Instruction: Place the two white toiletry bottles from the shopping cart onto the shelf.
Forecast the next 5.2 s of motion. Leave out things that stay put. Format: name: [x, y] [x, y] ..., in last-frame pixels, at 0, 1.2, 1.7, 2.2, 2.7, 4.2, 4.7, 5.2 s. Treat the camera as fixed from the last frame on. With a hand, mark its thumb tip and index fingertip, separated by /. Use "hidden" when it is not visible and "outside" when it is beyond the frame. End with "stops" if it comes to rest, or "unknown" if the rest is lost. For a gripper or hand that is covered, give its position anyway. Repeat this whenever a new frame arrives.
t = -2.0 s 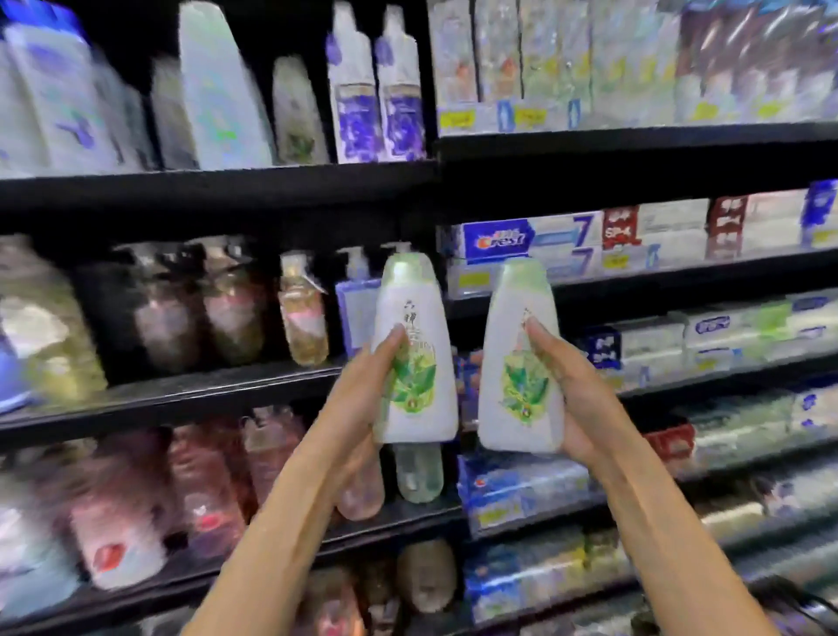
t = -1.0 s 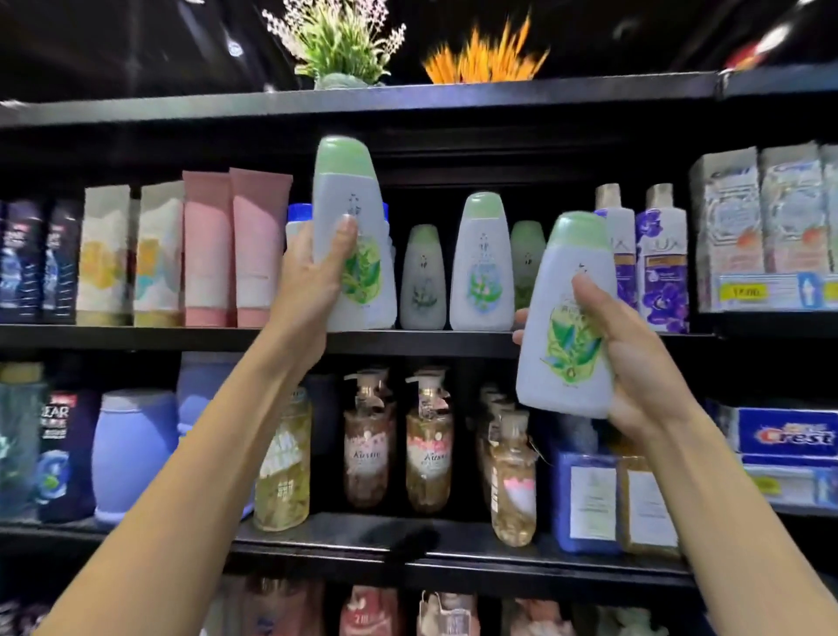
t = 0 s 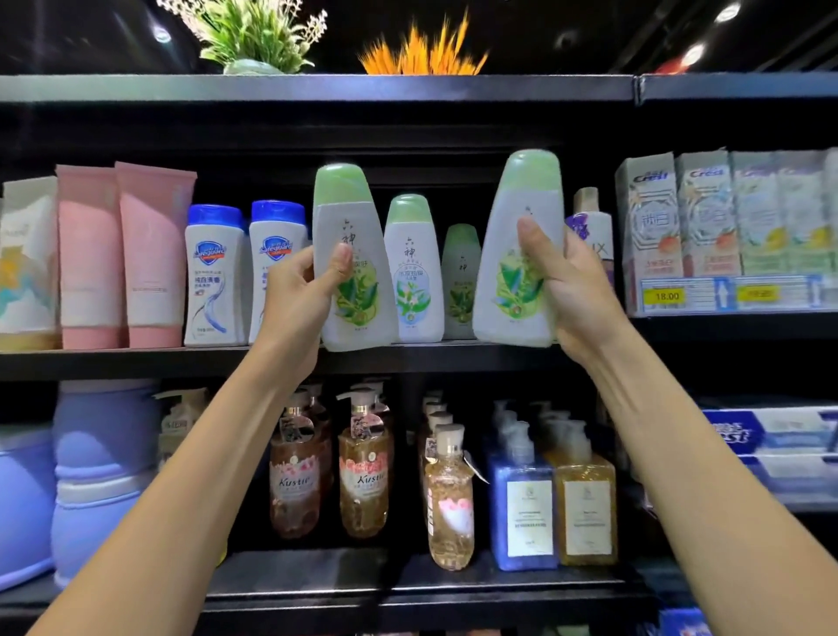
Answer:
white bottle with green cap and green label: [352, 258] [328, 346] [334, 358] [338, 364] [332, 358] [500, 264] [492, 266] [490, 266]
white bottle with green cap and green label: [520, 249] [468, 270] [464, 275] [465, 275] [463, 275] [458, 254] stops
left hand: [346, 245]/[360, 252] [307, 333]/[340, 322] [313, 345]/[347, 333] [318, 354]/[350, 342] [314, 346]/[341, 334] [504, 256]/[487, 256] [494, 271]/[470, 250] [490, 290]/[471, 252]
right hand: [520, 221]/[508, 219] [468, 288]/[485, 273] [490, 293]/[490, 284] [482, 302]/[491, 282] [468, 307]/[489, 282] [554, 358]/[561, 338] stops

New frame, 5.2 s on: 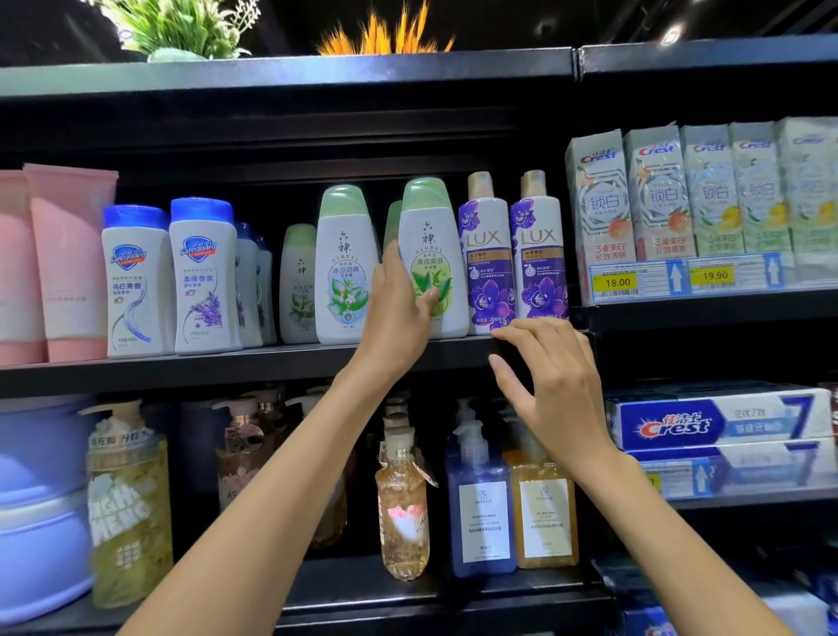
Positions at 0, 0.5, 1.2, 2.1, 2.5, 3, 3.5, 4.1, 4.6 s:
white bottle with green cap and blue label: [346, 265] [346, 265] [344, 264] [278, 267] [282, 265] [279, 266] stops
white bottle with green cap and green label: hidden hidden hidden [344, 274] [344, 274] [344, 274] [345, 260] [359, 262] [356, 260]
left hand: [431, 284]/[411, 244] [422, 295]/[404, 247] [357, 304]/[329, 244] [286, 303]/[269, 244] [309, 295]/[254, 235] [299, 303]/[246, 231] [383, 263]/[360, 221] [363, 287]/[334, 260] [360, 270]/[327, 247]
right hand: [499, 353]/[504, 332] [497, 353]/[504, 330] [368, 362]/[366, 334] [370, 365]/[363, 339] [371, 370]/[363, 341] [383, 369]/[372, 341] [448, 351]/[447, 326] [454, 358]/[450, 334] [452, 360]/[446, 334]

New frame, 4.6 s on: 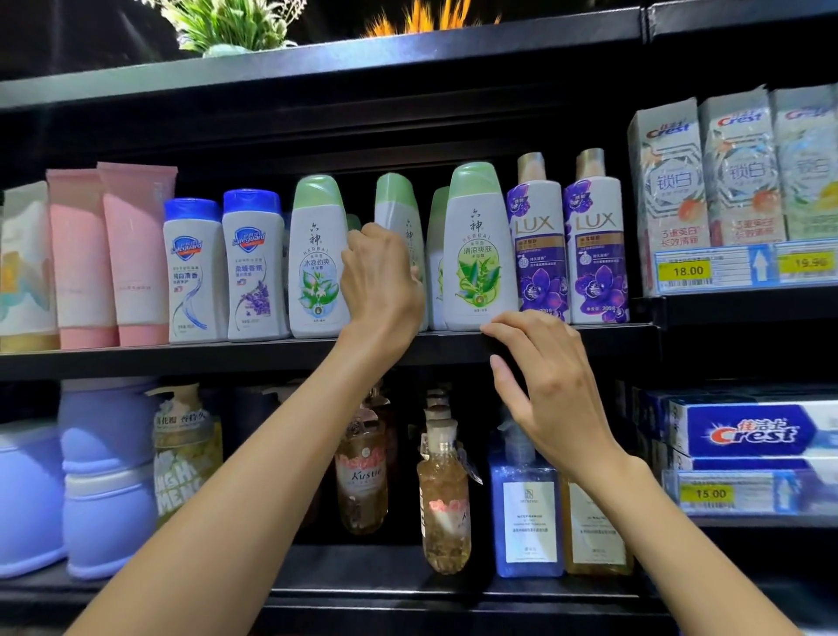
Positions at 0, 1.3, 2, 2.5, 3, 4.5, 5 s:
left hand: [404, 259]/[371, 236] [388, 267]/[384, 244] [381, 277]/[379, 251] [357, 281]/[382, 266] [319, 298]/[295, 269] [198, 306]/[184, 286] [198, 305]/[180, 283]
right hand: [499, 353]/[492, 325] [477, 277]/[497, 244] [482, 275]/[494, 249] [478, 278]/[489, 252] [471, 285]/[489, 250] [240, 295]/[271, 271] [235, 299]/[268, 266]

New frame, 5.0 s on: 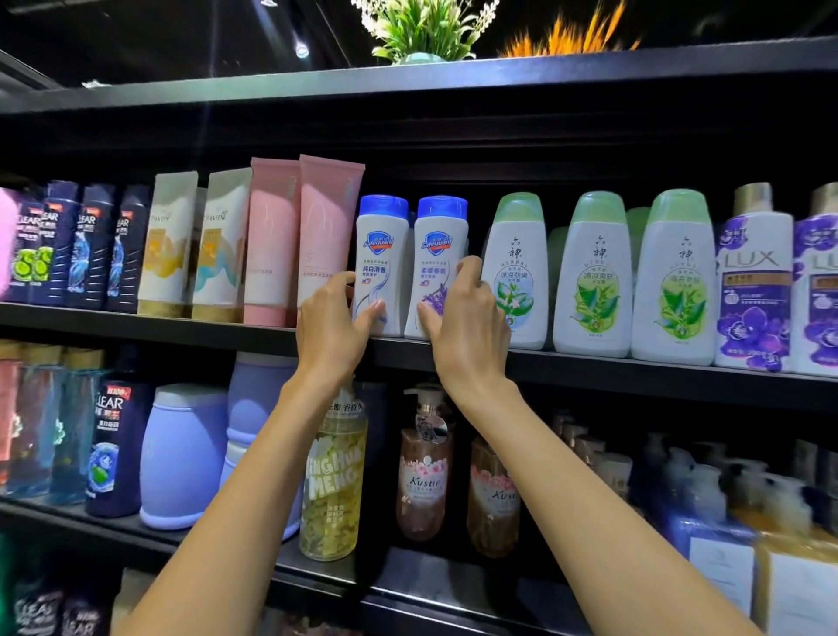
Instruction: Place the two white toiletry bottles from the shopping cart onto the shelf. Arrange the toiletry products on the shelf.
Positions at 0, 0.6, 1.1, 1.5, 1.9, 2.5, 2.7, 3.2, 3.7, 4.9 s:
pink Kustie pump bottle: [423, 472] [423, 472] [423, 472] [423, 472] [423, 472] [423, 472] [425, 467] [423, 471] [417, 485] [417, 489]
left hand: [381, 299]/[362, 275] [379, 298]/[369, 274] [378, 302]/[373, 285] [375, 307]/[369, 295] [370, 305]/[362, 297] [427, 495]/[408, 461] [428, 497]/[414, 505] [453, 490]/[416, 499] [440, 515]/[406, 480] [420, 530]/[386, 474]
right hand: [424, 298]/[458, 270] [428, 306]/[455, 275] [450, 303]/[464, 275] [585, 336]/[587, 314] [768, 369]/[770, 350] [482, 534]/[519, 499] [463, 504]/[491, 518] [466, 509]/[501, 527] [468, 535]/[514, 520] [494, 558]/[531, 508]

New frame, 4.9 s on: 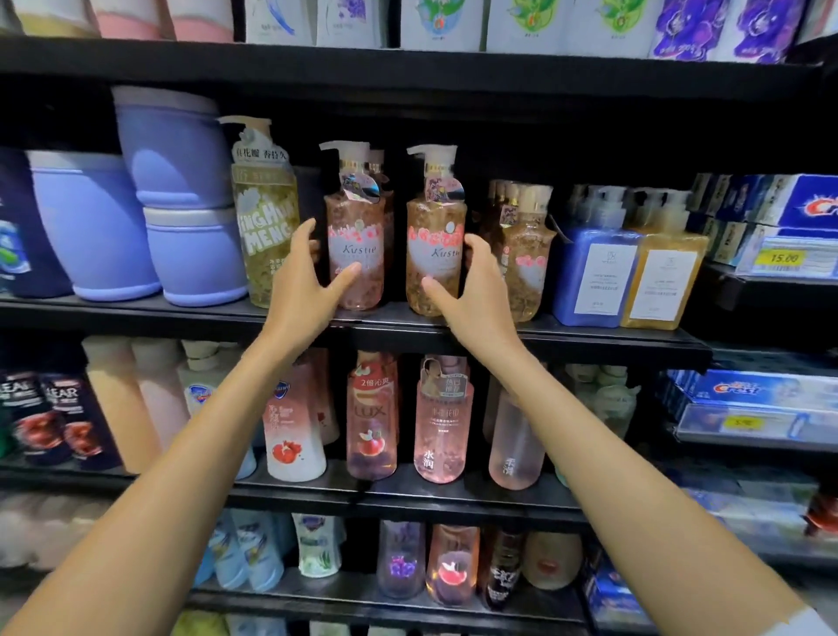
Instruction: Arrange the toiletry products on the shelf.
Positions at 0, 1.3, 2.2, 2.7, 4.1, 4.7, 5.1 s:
frosted pink pump bottle: [516, 439] [516, 439] [520, 417] stops
frosted green pump bottle: [605, 413] [605, 413] [594, 429] [592, 429] [594, 429] [599, 424] [599, 424]
left hand: [359, 265]/[321, 225] [383, 452]/[359, 446] [537, 456]/[494, 429] [548, 463]/[498, 456] [522, 488]/[491, 452] outside/[463, 609] [501, 604]/[495, 579]
right hand: [426, 279]/[460, 242] [420, 468]/[452, 447] [569, 459]/[613, 438] [561, 458]/[596, 435] [570, 474]/[595, 450] [571, 607]/[572, 585] [554, 567]/[577, 540]

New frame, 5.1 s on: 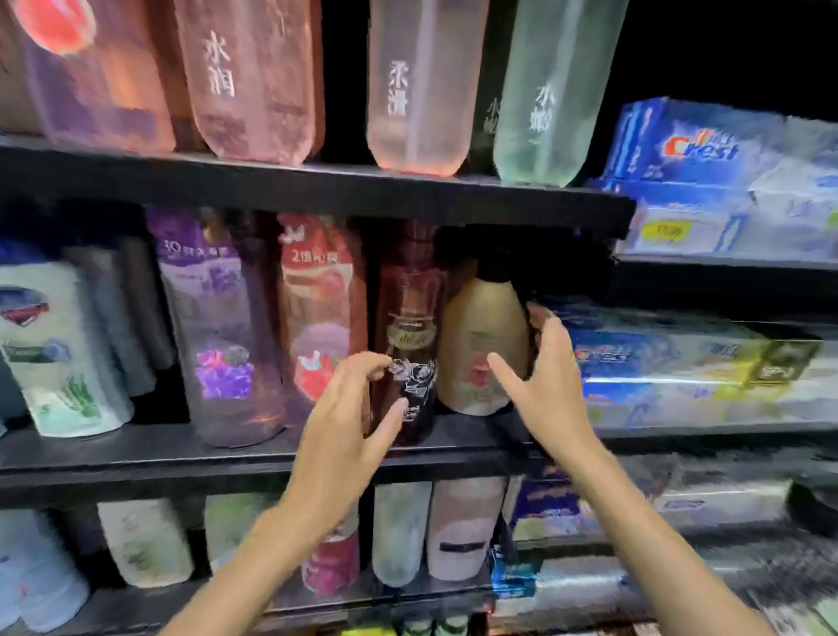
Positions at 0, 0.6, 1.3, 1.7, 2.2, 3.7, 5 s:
purple grape pump bottle: [220, 328] [220, 328] [206, 341] [204, 341] [207, 339] stops
left hand: [402, 404]/[391, 363] [230, 397]/[158, 344] [246, 403]/[159, 326] [248, 408]/[158, 326] [247, 411]/[177, 326] [404, 476]/[434, 448] [406, 473]/[433, 448]
right hand: [489, 353]/[522, 313] [384, 376]/[443, 326] [383, 378]/[419, 368] [373, 379]/[411, 364] [379, 383]/[412, 356] [459, 334]/[504, 295] [482, 346]/[510, 329]

